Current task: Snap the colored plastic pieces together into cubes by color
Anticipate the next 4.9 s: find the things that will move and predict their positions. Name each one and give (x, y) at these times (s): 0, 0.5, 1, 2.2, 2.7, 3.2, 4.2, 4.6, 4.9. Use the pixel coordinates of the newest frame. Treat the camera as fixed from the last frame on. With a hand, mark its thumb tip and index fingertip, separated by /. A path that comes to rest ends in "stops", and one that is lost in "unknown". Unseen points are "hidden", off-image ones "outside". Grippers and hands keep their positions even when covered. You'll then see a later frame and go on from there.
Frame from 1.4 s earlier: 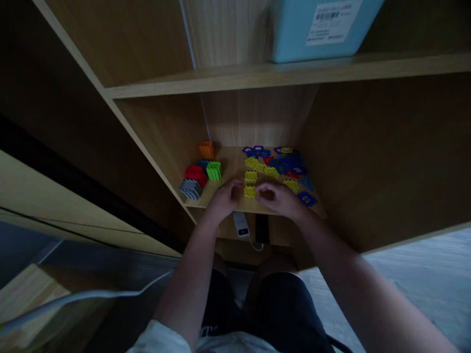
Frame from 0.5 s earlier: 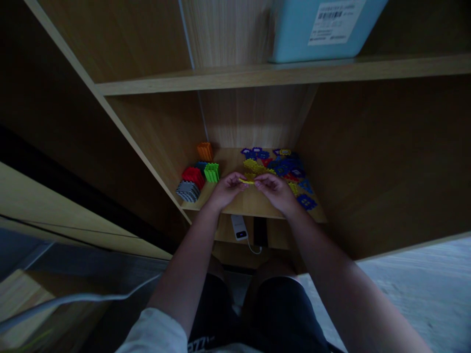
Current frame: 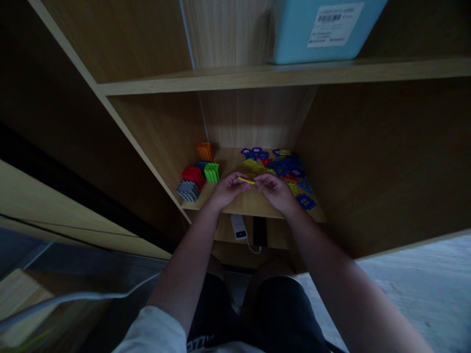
left hand: (251, 185)/(247, 180) (252, 186)/(247, 183) (254, 187)/(248, 184) (240, 183)/(240, 177) stops
right hand: (255, 183)/(254, 182) (252, 185)/(253, 182) (253, 186)/(253, 183) (256, 180)/(256, 172) (255, 182)/(253, 171) (254, 183)/(251, 176) (274, 182)/(267, 182) (265, 181)/(265, 185) (265, 183)/(268, 180)

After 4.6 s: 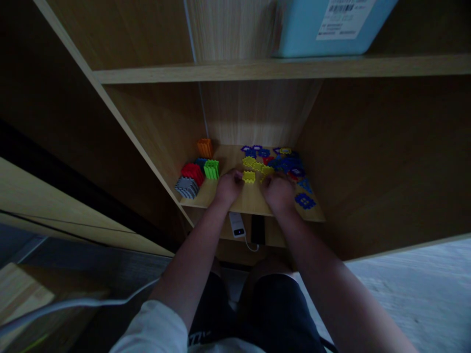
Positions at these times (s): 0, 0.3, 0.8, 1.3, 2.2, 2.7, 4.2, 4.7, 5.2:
left hand: (240, 182)/(244, 178) (240, 182)/(244, 177) (241, 180)/(244, 168) (246, 179)/(249, 176) (249, 179)/(252, 179) (248, 179)/(249, 180) (245, 179)/(248, 178) (239, 178)/(241, 171) (240, 181)/(242, 174)
right hand: (265, 180)/(265, 183) (265, 181)/(267, 179) (259, 180)/(259, 174) (254, 179)/(256, 178) (253, 180)/(253, 180) (258, 178)/(255, 178) (255, 178)/(253, 177) (256, 176)/(257, 173) (254, 179)/(253, 172)

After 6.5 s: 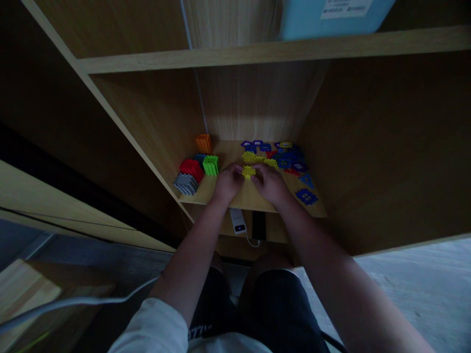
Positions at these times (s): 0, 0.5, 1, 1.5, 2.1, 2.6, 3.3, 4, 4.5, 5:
yellow plastic tile: (271, 163) (271, 163) (271, 163) (270, 164) (270, 165) (266, 166) (251, 170) stops
left hand: (240, 177)/(244, 172) (239, 178)/(243, 172) (239, 178)/(242, 172) (238, 177)/(241, 171) (237, 175)/(239, 170) (238, 173)/(240, 168) (249, 172)/(248, 171) (253, 176)/(251, 168) (250, 172)/(249, 167) (239, 171)/(237, 163)
right hand: (253, 176)/(251, 170) (253, 179)/(253, 170) (252, 179)/(253, 170) (267, 168)/(265, 163) (270, 174)/(270, 175) (266, 168)/(263, 169) (255, 174)/(252, 172) (256, 174)/(250, 171) (254, 173)/(250, 169) (256, 172)/(258, 167)

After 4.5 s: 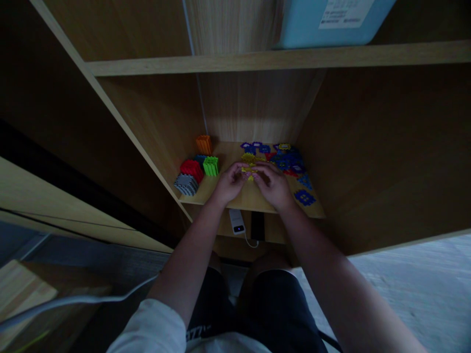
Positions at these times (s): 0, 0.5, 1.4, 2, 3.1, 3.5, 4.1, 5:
yellow plastic tile: hidden hidden (270, 165) hidden hidden hidden (250, 171) (249, 172)
left hand: (250, 173)/(248, 168) (238, 172)/(236, 164) (239, 176)/(241, 169) (239, 177)/(240, 170) (237, 175)/(239, 169) (236, 173)/(237, 167) (246, 173)/(248, 171) (247, 175)/(249, 169)
right hand: (254, 174)/(250, 170) (255, 173)/(257, 168) (252, 176)/(253, 169) (256, 170)/(258, 166) (267, 174)/(268, 173) (268, 172)/(269, 171) (253, 176)/(252, 171) (255, 175)/(249, 173)

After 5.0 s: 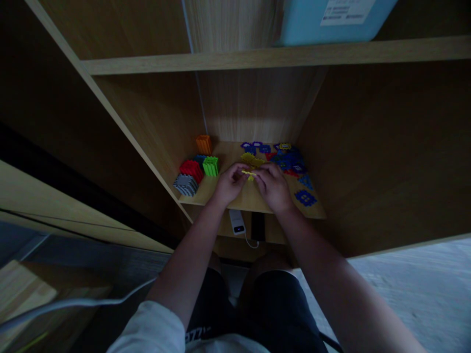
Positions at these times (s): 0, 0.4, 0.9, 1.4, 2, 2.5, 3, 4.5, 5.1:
left hand: (247, 175)/(249, 169) (248, 174)/(247, 171) (248, 175)/(248, 175) (247, 175)/(249, 174) (250, 177)/(251, 176) (248, 176)/(250, 175) (250, 178)/(250, 174) (237, 174)/(240, 168) (240, 176)/(242, 171)

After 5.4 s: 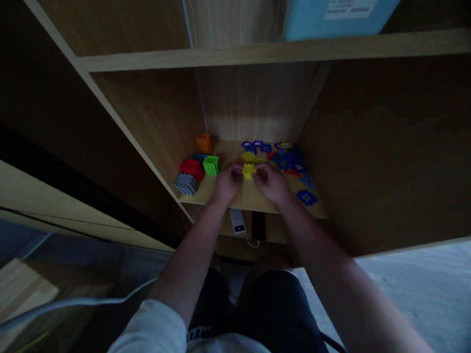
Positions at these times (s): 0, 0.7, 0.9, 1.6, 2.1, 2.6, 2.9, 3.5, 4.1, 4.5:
yellow plastic tile: (259, 161) (259, 161) (260, 167) (260, 169) (263, 170) (254, 173) (250, 172) stops
yellow plastic tile: (249, 156) (249, 156) (254, 161) (263, 163) (268, 162) stops
left hand: (240, 175)/(243, 170) (239, 175)/(242, 170) (238, 175)/(242, 170) (239, 174)/(242, 170) (239, 174)/(242, 170) (246, 177)/(250, 163) (247, 174)/(248, 165) (248, 172)/(244, 171) stops
right hand: (254, 175)/(254, 170) (262, 176)/(258, 166) (263, 175)/(261, 169) (260, 173)/(263, 169) (259, 174)/(267, 164) (252, 179)/(253, 165) (255, 180)/(248, 173) stops

